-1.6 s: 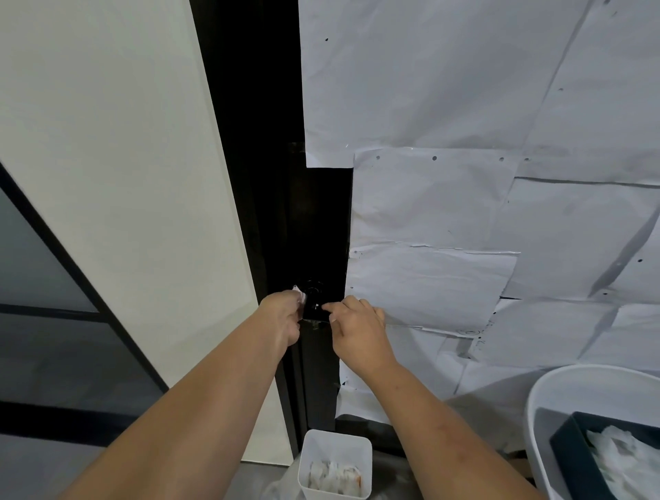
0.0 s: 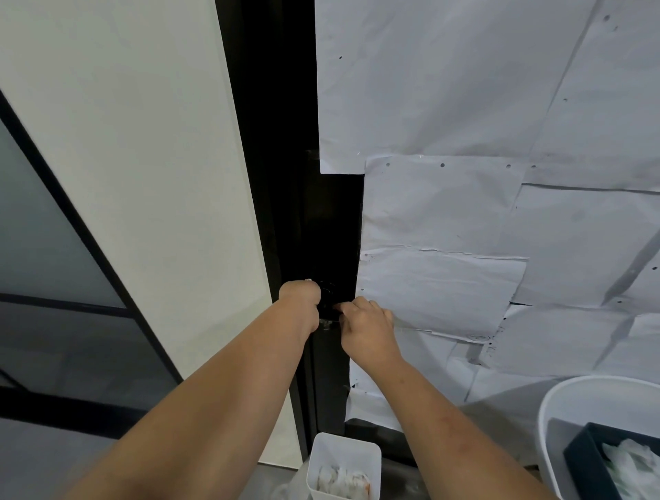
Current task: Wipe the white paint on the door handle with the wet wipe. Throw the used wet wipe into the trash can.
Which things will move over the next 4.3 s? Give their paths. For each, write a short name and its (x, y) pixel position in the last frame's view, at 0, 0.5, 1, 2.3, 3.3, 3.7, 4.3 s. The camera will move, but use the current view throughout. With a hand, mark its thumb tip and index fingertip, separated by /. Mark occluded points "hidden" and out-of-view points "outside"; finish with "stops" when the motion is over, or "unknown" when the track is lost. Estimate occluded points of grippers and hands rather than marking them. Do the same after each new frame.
white wet wipe: hidden hidden (307, 284) (319, 309) (332, 310) (347, 316) (339, 380)
right hand: (349, 318)/(337, 304) (347, 315)/(335, 301) (347, 315)/(336, 301) (332, 304)/(325, 292) (361, 319)/(344, 306) (375, 334)/(362, 321) (359, 383)/(352, 377)

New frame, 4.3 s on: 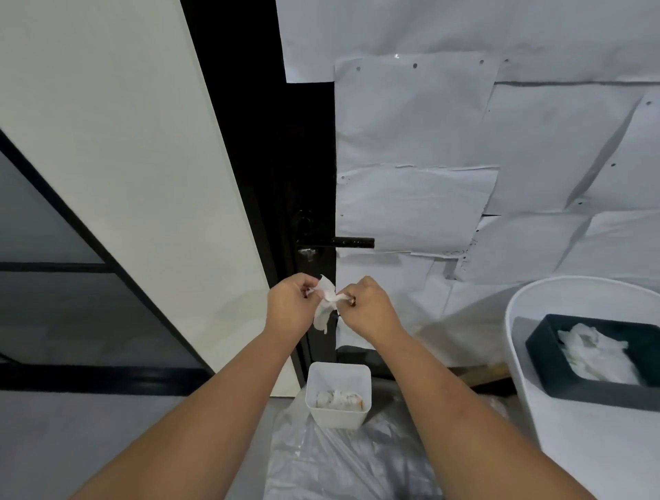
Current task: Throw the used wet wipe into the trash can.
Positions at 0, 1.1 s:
white wet wipe: (326, 302) (343, 381)
left hand: (318, 292)/(320, 287) (330, 379)/(335, 376)
right hand: (345, 302)/(338, 299) (359, 386)/(351, 380)

